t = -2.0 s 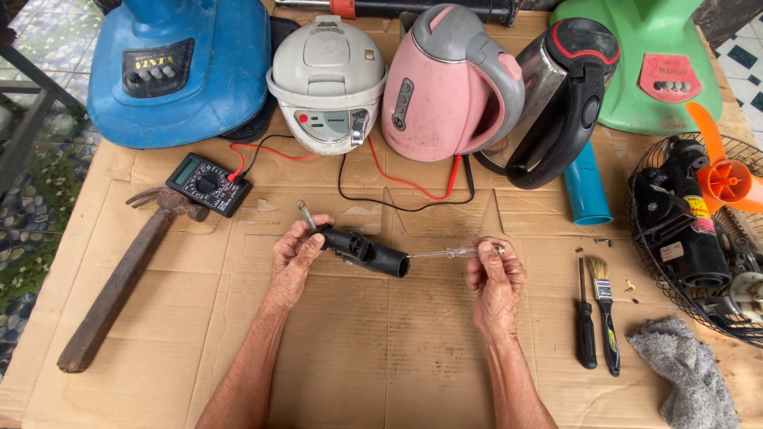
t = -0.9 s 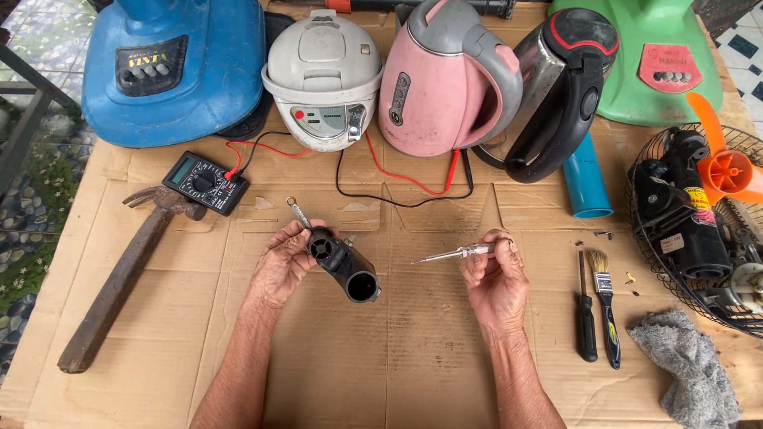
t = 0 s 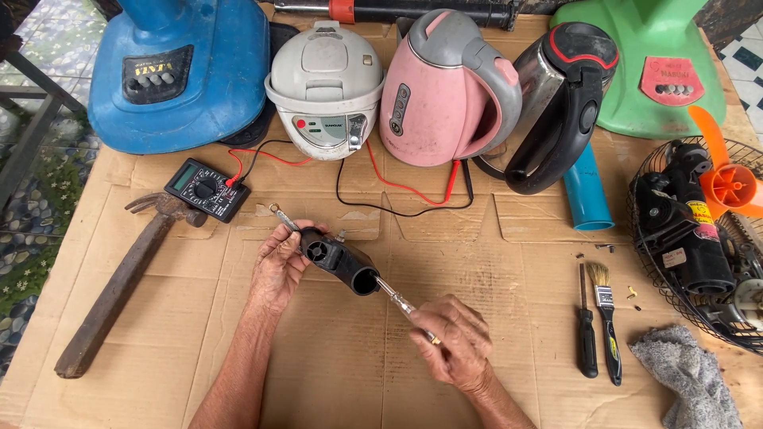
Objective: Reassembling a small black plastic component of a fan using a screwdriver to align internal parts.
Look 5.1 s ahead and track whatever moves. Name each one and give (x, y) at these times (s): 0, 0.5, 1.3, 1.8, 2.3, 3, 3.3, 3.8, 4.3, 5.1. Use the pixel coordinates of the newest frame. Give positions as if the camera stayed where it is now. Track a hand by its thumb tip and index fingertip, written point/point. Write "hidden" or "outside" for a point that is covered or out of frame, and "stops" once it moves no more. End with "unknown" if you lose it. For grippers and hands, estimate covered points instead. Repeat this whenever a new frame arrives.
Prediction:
black plastic fan neck joint with metal link: (340, 261) (341, 261) (341, 262) (344, 263) (348, 268) (348, 269) (344, 273) (350, 262) stops
clear-handled tester screwdriver: (403, 305) (397, 308) (400, 305) (398, 302) (398, 302) (399, 303) (392, 315) (435, 282) (449, 263) (503, 247)
left hand: (300, 232)/(311, 225) (301, 233)/(311, 225) (303, 234)/(312, 226) (306, 235)/(316, 228) (310, 237)/(321, 230) (310, 237)/(319, 229) (308, 238)/(316, 230) (306, 237)/(315, 229) (313, 237)/(320, 228) (318, 247)/(323, 229)
right hand: (413, 330)/(415, 315) (403, 333)/(406, 319) (406, 329)/(410, 314) (405, 323)/(409, 307) (401, 319)/(408, 304) (400, 323)/(407, 305) (393, 340)/(399, 315) (471, 271)/(463, 274) (472, 251)/(467, 252) (544, 248)/(535, 242)

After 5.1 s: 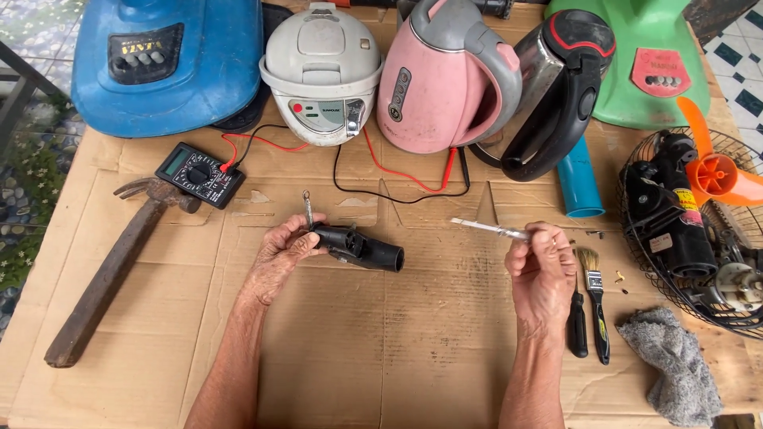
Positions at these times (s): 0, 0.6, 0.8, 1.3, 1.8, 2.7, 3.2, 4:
black plastic fan neck joint with metal link: (356, 247) (347, 245) (341, 257) (340, 265) (342, 266) (342, 257) (346, 260) (348, 260)
clear-handled tester screwdriver: (503, 231) (497, 244) (463, 276) (428, 315) (390, 319) (394, 317) stops
left hand: (319, 232)/(323, 214) (303, 221)/(317, 214) (304, 223)/(320, 220) (305, 227)/(323, 221) (305, 228)/(323, 221) (301, 223)/(318, 216) (305, 225)/(323, 219) (307, 225)/(324, 219)
right hand: (544, 231)/(534, 226) (543, 250)/(535, 243) (504, 282)/(492, 269) (453, 342)/(456, 320) (385, 335)/(393, 328) (397, 347)/(403, 337) (400, 334)/(404, 324) (402, 339)/(407, 329)

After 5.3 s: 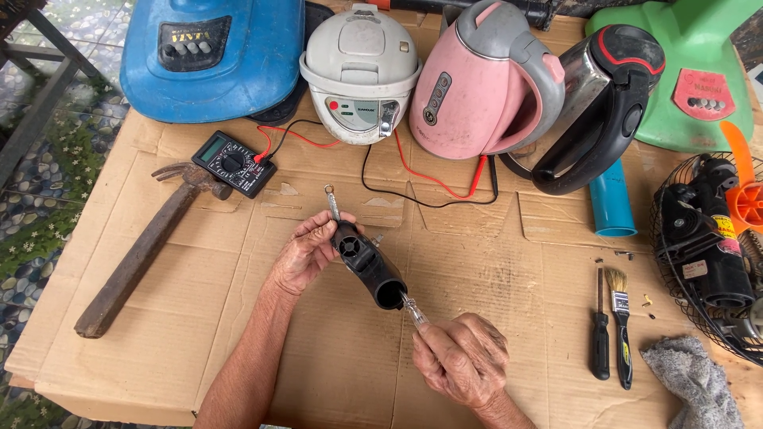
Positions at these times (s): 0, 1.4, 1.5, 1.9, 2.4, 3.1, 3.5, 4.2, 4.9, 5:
black plastic fan neck joint with metal link: (368, 263) (379, 269) (378, 270) (379, 269) (378, 269) (380, 266) (381, 266) (389, 274) (397, 272) (399, 272)
clear-handled tester screwdriver: (417, 316) (463, 311) (468, 297) (432, 266) (416, 268) (428, 267) (426, 264) (439, 260) (444, 258) (447, 257)
left hand: (335, 224)/(351, 220) (345, 229)/(359, 224) (345, 229)/(360, 225) (347, 231)/(362, 230) (347, 231)/(362, 229) (348, 230)/(362, 232) (350, 235)/(362, 228) (360, 239)/(366, 229) stops
right hand: (418, 337)/(422, 328) (474, 314)/(475, 305) (492, 305)/(494, 295) (447, 282)/(449, 270) (434, 285)/(434, 271) (456, 275)/(453, 265) (451, 274)/(447, 263) (470, 255)/(459, 251) (475, 254)/(466, 249) (478, 254)/(469, 249)

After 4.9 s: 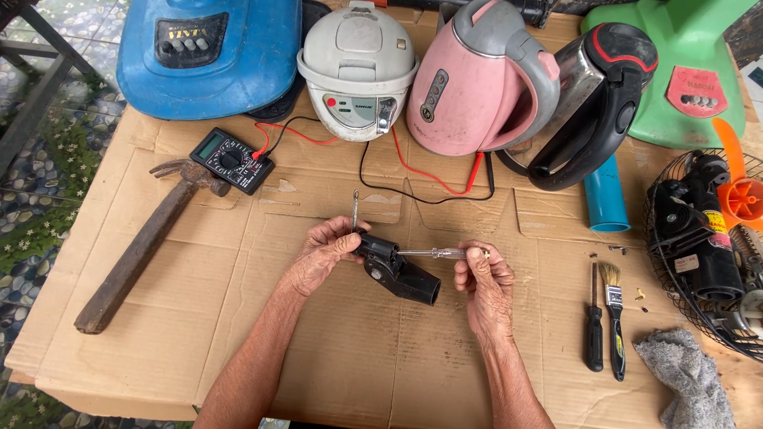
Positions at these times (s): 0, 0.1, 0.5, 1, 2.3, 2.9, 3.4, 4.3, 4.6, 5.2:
black plastic fan neck joint with metal link: (396, 267) (397, 267) (399, 268) (399, 267) (399, 261) (399, 260) (406, 264) (405, 237) stops
clear-handled tester screwdriver: (442, 253) (445, 251) (446, 253) (458, 257) (450, 255) (437, 258) (444, 252) (442, 258) (434, 259) (423, 265)
right hand: (473, 248)/(464, 244) (475, 248)/(466, 244) (478, 250)/(472, 242) (497, 251)/(488, 245) (483, 263)/(480, 254) (460, 270)/(462, 259) (468, 253)/(467, 244) (460, 272)/(468, 261) (447, 277)/(455, 267) (425, 283)/(432, 271)

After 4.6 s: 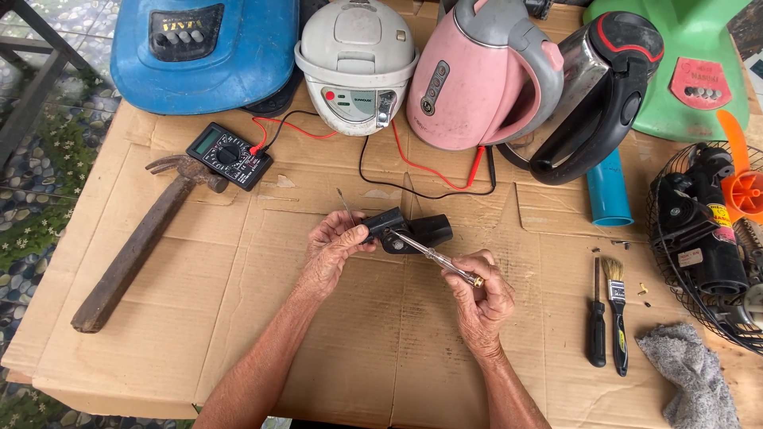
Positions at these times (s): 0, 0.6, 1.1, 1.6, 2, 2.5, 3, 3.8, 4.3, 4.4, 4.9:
clear-handled tester screwdriver: (434, 255) (423, 261) (404, 263) (418, 263) (415, 255) (434, 247) (414, 263) (401, 272) (427, 260) stops
right hand: (448, 273)/(455, 263) (425, 279)/(432, 267) (400, 283)/(402, 275) (409, 277)/(432, 270) (418, 272)/(418, 264) (435, 254)/(449, 244) (410, 276)/(420, 265) (398, 289)/(403, 282) (429, 273)/(441, 269) (426, 272)/(436, 269) (423, 269)/(431, 264)

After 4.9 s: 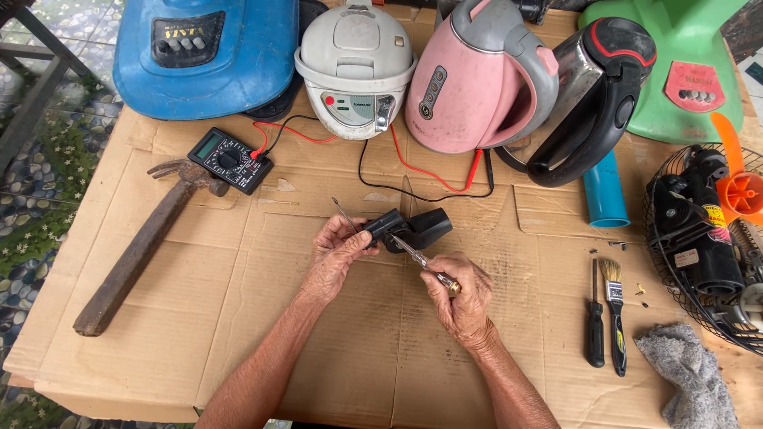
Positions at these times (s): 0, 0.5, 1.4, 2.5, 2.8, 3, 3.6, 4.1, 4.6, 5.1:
clear-handled tester screwdriver: (422, 259) (411, 261) (415, 261) (426, 253) (422, 255) (413, 262) (415, 265) (429, 239) (425, 250) (423, 247)
right hand: (423, 271)/(430, 266) (406, 275)/(417, 266) (415, 278)/(418, 265) (426, 262)/(431, 250) (420, 266)/(425, 254) (406, 275)/(412, 263) (417, 284)/(418, 273) (428, 245)/(440, 234) (426, 264)/(430, 250) (426, 260)/(430, 247)

